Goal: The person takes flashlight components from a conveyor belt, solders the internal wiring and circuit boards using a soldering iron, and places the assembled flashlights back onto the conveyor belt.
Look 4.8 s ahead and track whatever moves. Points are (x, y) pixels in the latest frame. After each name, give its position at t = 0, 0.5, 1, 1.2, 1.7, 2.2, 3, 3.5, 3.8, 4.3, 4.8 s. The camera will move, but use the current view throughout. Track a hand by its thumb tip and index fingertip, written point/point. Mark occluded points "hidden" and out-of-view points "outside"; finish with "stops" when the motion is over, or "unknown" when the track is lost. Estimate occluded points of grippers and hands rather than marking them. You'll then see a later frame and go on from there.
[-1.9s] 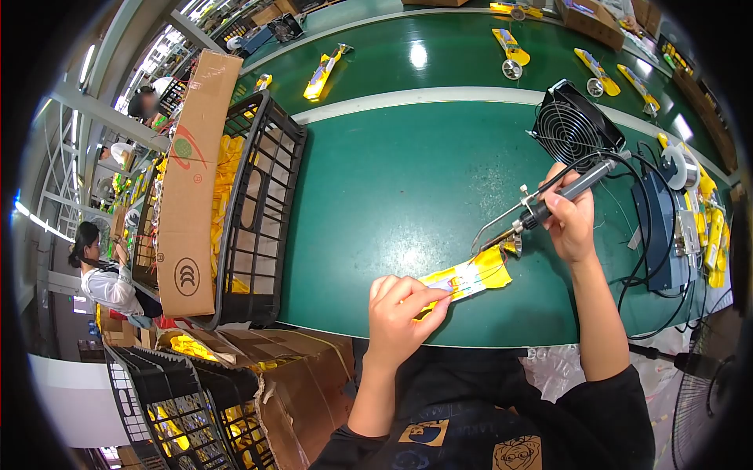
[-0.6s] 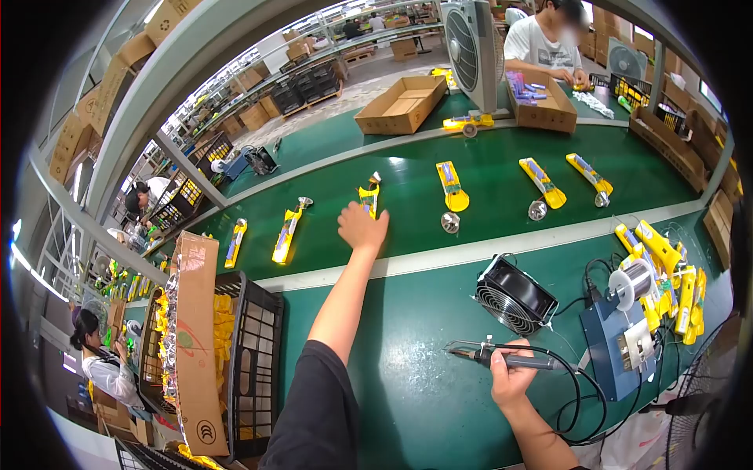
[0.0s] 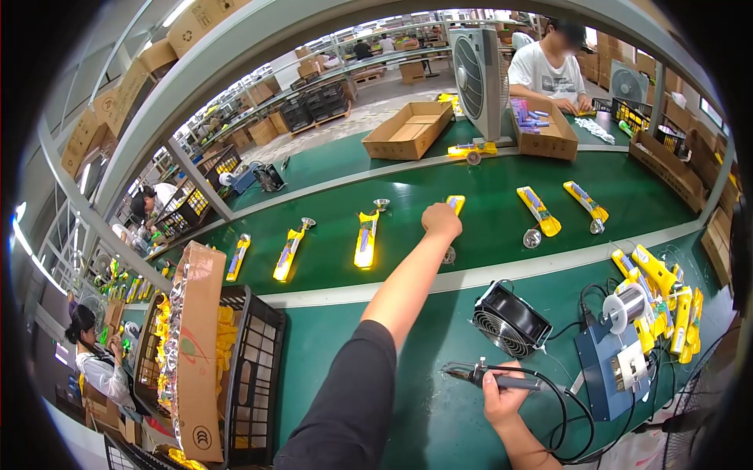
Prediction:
grey soldering iron: (494, 380) (517, 398) (529, 380) (534, 378) (519, 383) (507, 385) (493, 396) (486, 394) (481, 398) (454, 428) (441, 436)
yellow flashlight assembly: (453, 209) (415, 311) (380, 460) (377, 461) (380, 452) outside outside (405, 468) stops
left hand: (454, 231)/(444, 221) (386, 316)/(400, 294) (376, 444)/(393, 443) (354, 440)/(381, 427) outside/(365, 452) outside/(336, 459) outside/(373, 469) outside outside outside outside
right hand: (487, 375)/(490, 375) (508, 396)/(510, 393) (533, 375)/(531, 374) (536, 369)/(533, 369) (525, 375)/(522, 374) (517, 380)/(509, 381) (496, 388)/(493, 387) (478, 389)/(486, 383) (480, 392)/(483, 388) (449, 425)/(455, 418) (433, 442)/(440, 435)

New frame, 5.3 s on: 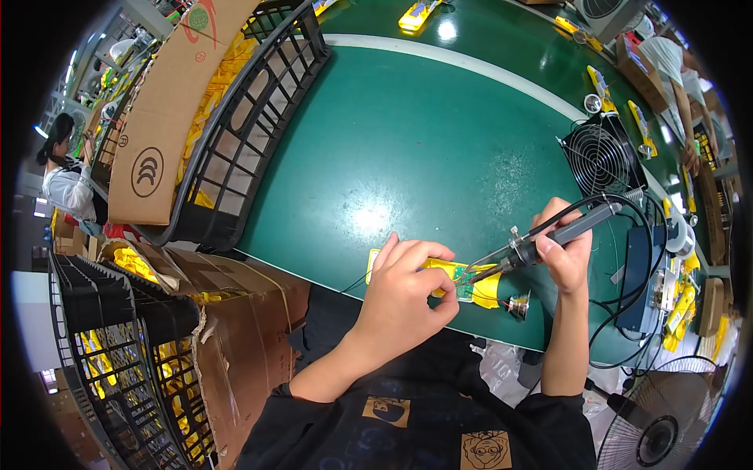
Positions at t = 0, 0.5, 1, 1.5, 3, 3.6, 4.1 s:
grey soldering iron: (553, 239) (558, 239) (579, 217) (579, 213) (551, 235) (549, 240) (550, 243)
left hand: (445, 292)/(444, 291) (446, 292)/(444, 291) (437, 299)/(436, 294) (359, 298)/(343, 268) (441, 304)/(440, 296) stops
right hand: (540, 246)/(541, 241) (552, 238)/(553, 233) (585, 206)/(581, 204) (585, 203)/(581, 202) (545, 238)/(543, 235) (541, 242)/(542, 239) (541, 247)/(547, 237)

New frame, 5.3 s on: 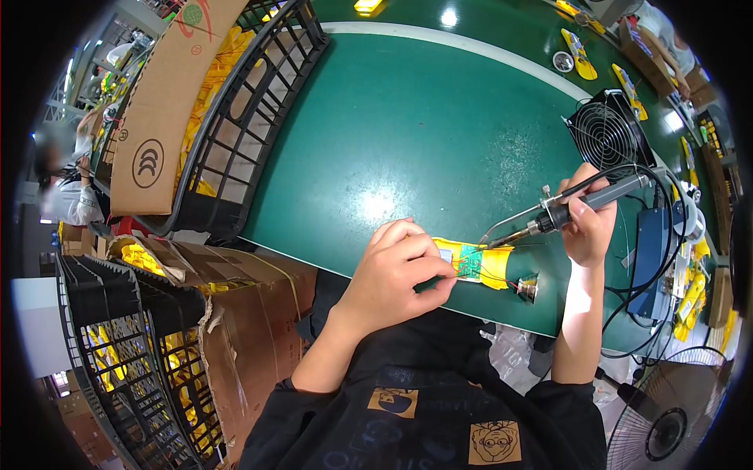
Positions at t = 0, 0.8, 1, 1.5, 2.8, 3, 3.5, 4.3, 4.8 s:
grey soldering iron: (576, 208) (587, 186) (586, 181) (606, 186) (611, 184) (614, 183) (622, 188) stops
yellow flashlight assembly: (456, 260) (448, 261) (443, 261) (406, 198) (420, 6) stops
yellow flashlight assembly: (579, 54) (579, 54) (579, 54) (579, 54) (562, 34) (538, 24) (451, 158) (447, 190) (448, 195)
small white plastic piece: hidden hidden hidden hidden hidden hidden hidden (415, 239) (399, 263)
left hand: (446, 280)/(446, 274) (450, 276)/(449, 272) (450, 281)/(450, 268) (418, 190)/(423, 150) (551, 45)/(545, 30) (518, 30)/(521, 16) (455, 135)/(485, 144) (403, 251)/(412, 240) (379, 257)/(395, 264)
right hand: (576, 202)/(573, 200) (585, 175)/(579, 173) (585, 171)/(581, 169) (597, 173)/(597, 175) (603, 166)/(603, 172) (606, 167)/(605, 171) (615, 169)/(612, 172) (621, 174)/(618, 174) (622, 174)/(622, 174)

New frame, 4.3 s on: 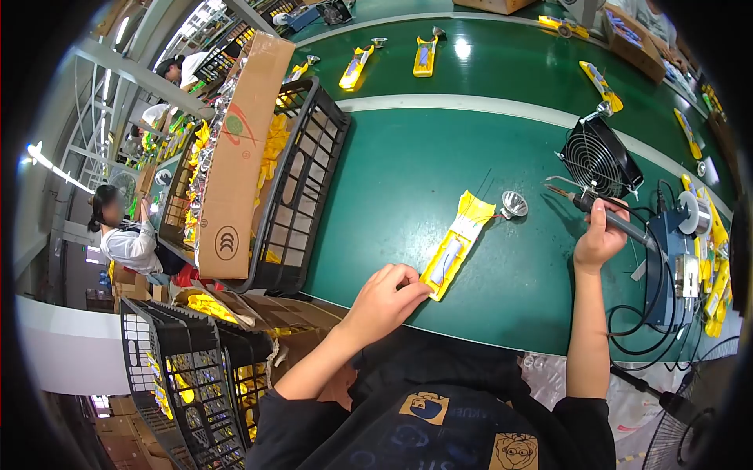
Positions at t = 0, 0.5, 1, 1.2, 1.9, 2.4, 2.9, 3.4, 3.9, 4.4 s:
small white plastic piece: (431, 288) (418, 307) (414, 323) (414, 325) (413, 307) (428, 305) (429, 296) (433, 278) stops
left hand: (422, 298)/(427, 290) (405, 304)/(414, 309) (412, 324)/(408, 328) (409, 322)/(408, 328) (405, 308)/(412, 308) (418, 310)/(417, 303) (400, 312)/(413, 296) (412, 293)/(408, 278) (425, 287)/(410, 272) (423, 284)/(418, 264)
right hand: (600, 201)/(600, 201) (604, 199)/(605, 198) (604, 200)/(603, 198) (605, 199)/(603, 198) (597, 199)/(598, 198) (603, 203)/(603, 198) (610, 221)/(615, 209) (611, 228)/(621, 216) (604, 225)/(617, 213) (608, 212)/(606, 204)

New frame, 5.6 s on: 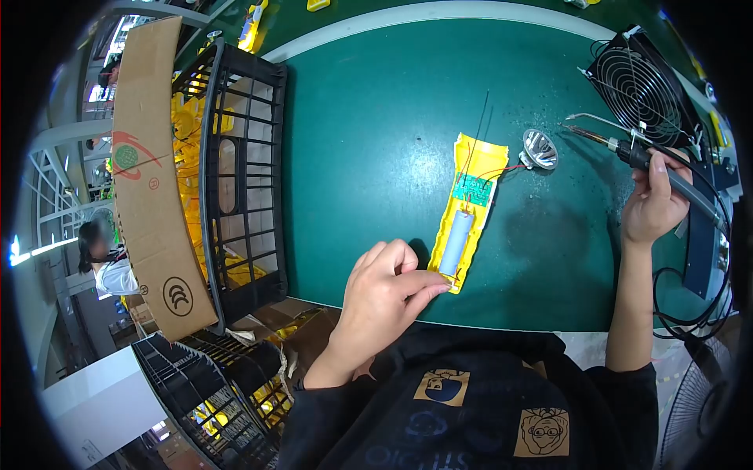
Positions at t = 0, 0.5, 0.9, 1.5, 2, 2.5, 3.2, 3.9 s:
grey soldering iron: (659, 169) (660, 170) (661, 168) (660, 169) (667, 176) (671, 178) (668, 177) (684, 178)
small white plastic piece: (447, 283) (456, 289) (454, 286) (452, 286) (449, 285) (446, 287) (447, 287) (431, 278)
left hand: (439, 291)/(436, 282) (447, 289)/(442, 280) (443, 287)/(438, 275) (447, 316)/(453, 290) (454, 313)/(458, 288) (451, 310)/(427, 294) (458, 293)/(430, 281) (444, 282)/(419, 269)
right hand: (656, 158)/(655, 148) (657, 155)/(655, 148) (656, 155)/(653, 150) (657, 155)/(653, 149) (668, 164)/(665, 155) (671, 165)/(669, 157) (668, 163)/(663, 154) (701, 181)/(690, 173)

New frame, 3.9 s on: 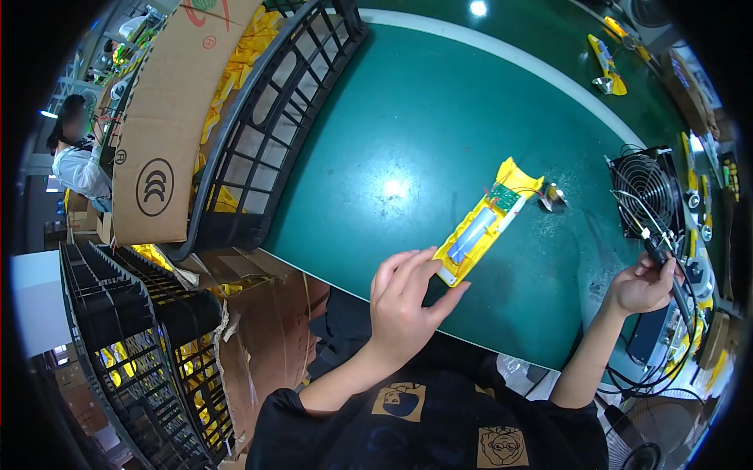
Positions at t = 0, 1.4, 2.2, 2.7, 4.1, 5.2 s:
grey soldering iron: (662, 261) (658, 259) (614, 277) (600, 273) (603, 272) (630, 258)
yellow flashlight assembly: (488, 221) (475, 275) (473, 274) (471, 270) (474, 268) (476, 281)
left hand: (450, 283)/(438, 262) (485, 290)/(487, 279) (477, 285)/(478, 280) (478, 283)/(481, 278) (478, 279)/(480, 275) (463, 302)/(460, 294)
right hand: (675, 266)/(667, 259) (665, 246)/(655, 246) (605, 269)/(605, 263) (586, 269)/(590, 262) (595, 266)/(597, 262) (636, 246)/(631, 247)

